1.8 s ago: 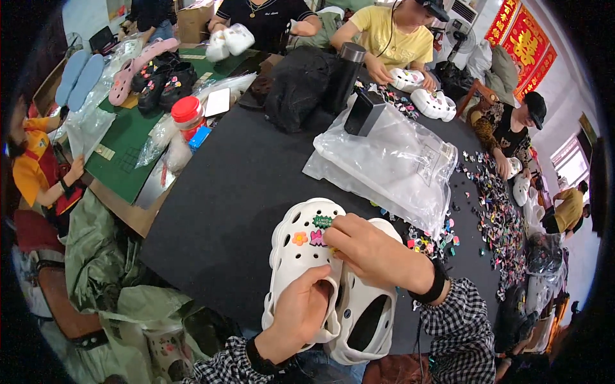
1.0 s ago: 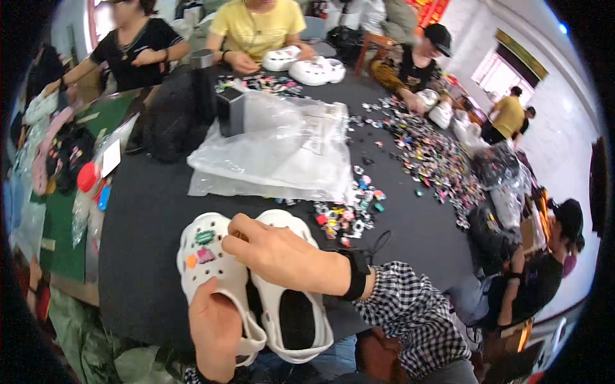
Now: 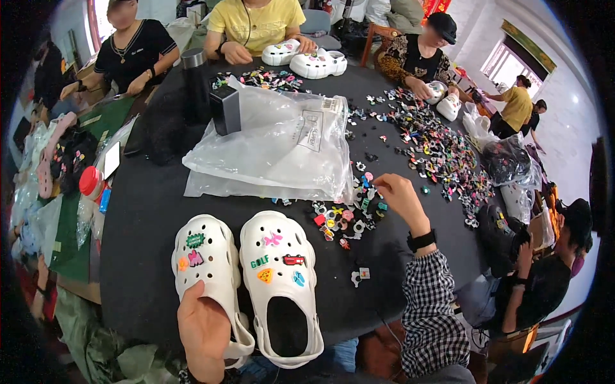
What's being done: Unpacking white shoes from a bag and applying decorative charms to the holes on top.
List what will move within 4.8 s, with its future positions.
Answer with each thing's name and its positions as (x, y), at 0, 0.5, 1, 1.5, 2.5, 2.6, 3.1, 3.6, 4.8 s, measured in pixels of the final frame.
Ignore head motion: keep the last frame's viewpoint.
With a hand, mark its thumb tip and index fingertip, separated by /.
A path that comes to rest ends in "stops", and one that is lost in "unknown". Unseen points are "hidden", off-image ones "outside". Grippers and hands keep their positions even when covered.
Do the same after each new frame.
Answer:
round pink charm: (368, 177) (368, 177) (368, 177) (378, 180) (374, 177) (373, 177) (373, 183) hidden (383, 192)
left hand: (199, 284)/(203, 263) (196, 285)/(200, 265) (202, 283)/(208, 265) (208, 283)/(212, 264) (200, 288)/(203, 265) (199, 288)/(202, 264) (190, 287)/(197, 267) (188, 287)/(197, 266) (212, 288)/(209, 265)
right hand: (380, 187)/(378, 182) (377, 192)/(377, 187) (379, 169)/(376, 165) (379, 179)/(380, 178) (375, 175)/(372, 172) (374, 175)/(372, 173) (373, 181)/(370, 175) (370, 185)/(370, 177) (380, 180)/(373, 174)

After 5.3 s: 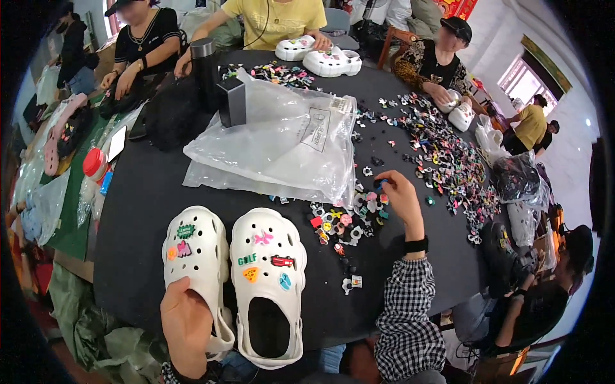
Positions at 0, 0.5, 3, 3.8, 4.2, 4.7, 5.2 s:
white and pink cartoon charm: (367, 172) (366, 171) (359, 196) (155, 271) (155, 272) (172, 275) (171, 274)
left hand: (184, 279)/(189, 258) (182, 278)/(187, 258) (192, 277)/(196, 256) (192, 268)/(204, 249) (193, 267)/(206, 249) (199, 268)/(211, 252) (242, 299)/(243, 288)
right hand: (385, 183)/(380, 178) (371, 173)/(370, 167) (373, 195)/(370, 187) (198, 256)/(195, 247) (202, 256)/(200, 246) (220, 263)/(218, 253) (220, 261)/(223, 248)

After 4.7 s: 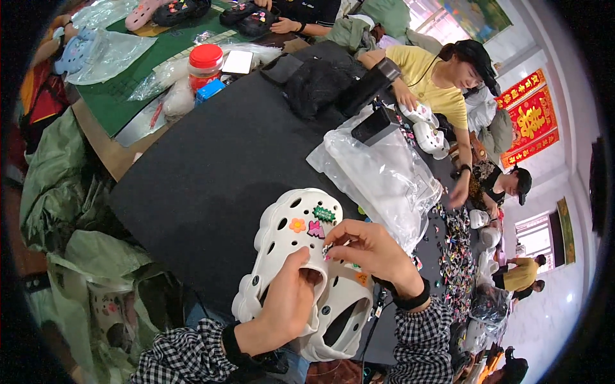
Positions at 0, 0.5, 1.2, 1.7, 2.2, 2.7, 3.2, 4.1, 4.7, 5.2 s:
white clog with orange flower and green charms: (288, 257) (287, 254) (291, 253) (290, 253) (289, 259) (288, 264) (288, 261) (279, 227) (261, 235) (255, 234)
white and pink cartoon charm: (327, 252) (329, 249) (332, 251) (332, 252) (326, 260) (313, 257) (321, 255) (319, 267) (308, 261) (303, 249)
left hand: (305, 247)/(312, 237) (315, 290)/(322, 281) (324, 288)/(328, 280) (327, 298)/(332, 291) (324, 295)/(336, 289) (314, 295)/(325, 290) (305, 284)/(307, 270) (285, 263)/(295, 250) (294, 260)/(295, 235) (290, 252)/(291, 220)
right hand: (331, 254)/(327, 243) (333, 252)/(336, 242) (333, 257)/(327, 208) (333, 258)/(311, 197) (325, 264)/(307, 204) (320, 259)/(301, 203) (324, 259)/(310, 195) (326, 272)/(328, 256) (322, 263)/(319, 253) (318, 249)/(313, 241)

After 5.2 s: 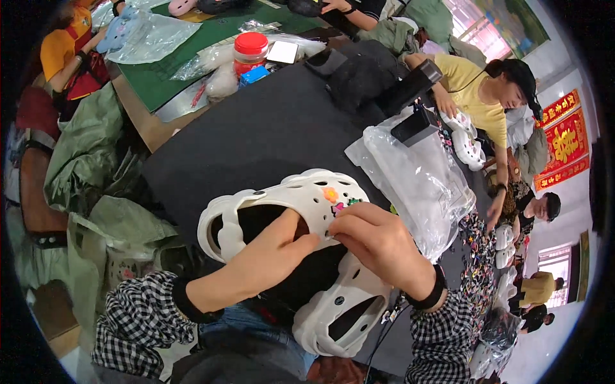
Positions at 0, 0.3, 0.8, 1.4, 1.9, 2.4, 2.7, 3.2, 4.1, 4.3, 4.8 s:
white clog with orange flower and green charms: (283, 216) (285, 216) (284, 214) (285, 218) (289, 228) (288, 215) (288, 207) (310, 218) (338, 245) stops
white and pink cartoon charm: (330, 236) (327, 241) (324, 236) (326, 246) (323, 238) (319, 231) (325, 227) (328, 234) (357, 246) stops
left hand: (316, 237)/(322, 207) (320, 242)/(325, 215) (314, 244)/(321, 211) (314, 266)/(321, 228) (301, 283)/(315, 242) (303, 249)/(312, 209) (297, 224)/(312, 204) (295, 236)/(306, 206) (316, 257)/(322, 242) (316, 261)/(324, 235) (324, 270)/(329, 239)
right hand: (344, 239)/(341, 230) (345, 244)/(340, 235) (337, 236)/(335, 230) (339, 247)/(339, 237) (321, 251)/(292, 190) (319, 235)/(294, 184) (337, 227)/(335, 181) (369, 351)/(377, 329) (306, 349)/(304, 338) (303, 349)/(299, 338) (302, 350)/(304, 334)

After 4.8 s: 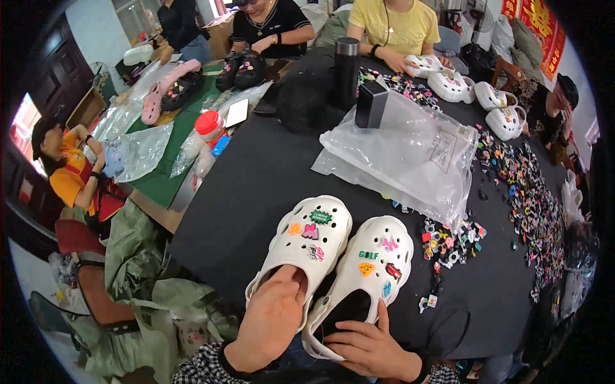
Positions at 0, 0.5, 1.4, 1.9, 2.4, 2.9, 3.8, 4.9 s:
white clog with orange flower and green charms: (303, 254) (298, 267) (301, 265) (307, 264) (307, 263) (308, 265) (277, 264) (271, 242)
white clog with GOLF, pizza and car charms: (365, 284) (365, 284) (364, 284) (365, 282) (364, 281) (366, 280) (370, 297) (327, 227)
white and pink cartoon charm: (315, 252) (315, 256) (330, 249) (336, 249) (333, 248) (334, 251) hidden (286, 211)
left hand: (296, 282)/(307, 253) (237, 294)/(257, 272) (273, 318)/(254, 273) (277, 310)/(269, 270) (278, 302)/(270, 270) (277, 309)/(267, 271) (247, 322)/(237, 251) (282, 317)/(246, 275)
right hand: (337, 361)/(330, 345) (336, 363)/(338, 346) (323, 355)/(315, 320) (314, 353)/(306, 322) (315, 348)/(305, 323) (322, 343)/(314, 321) (353, 273)/(337, 248) (309, 299)/(288, 274)

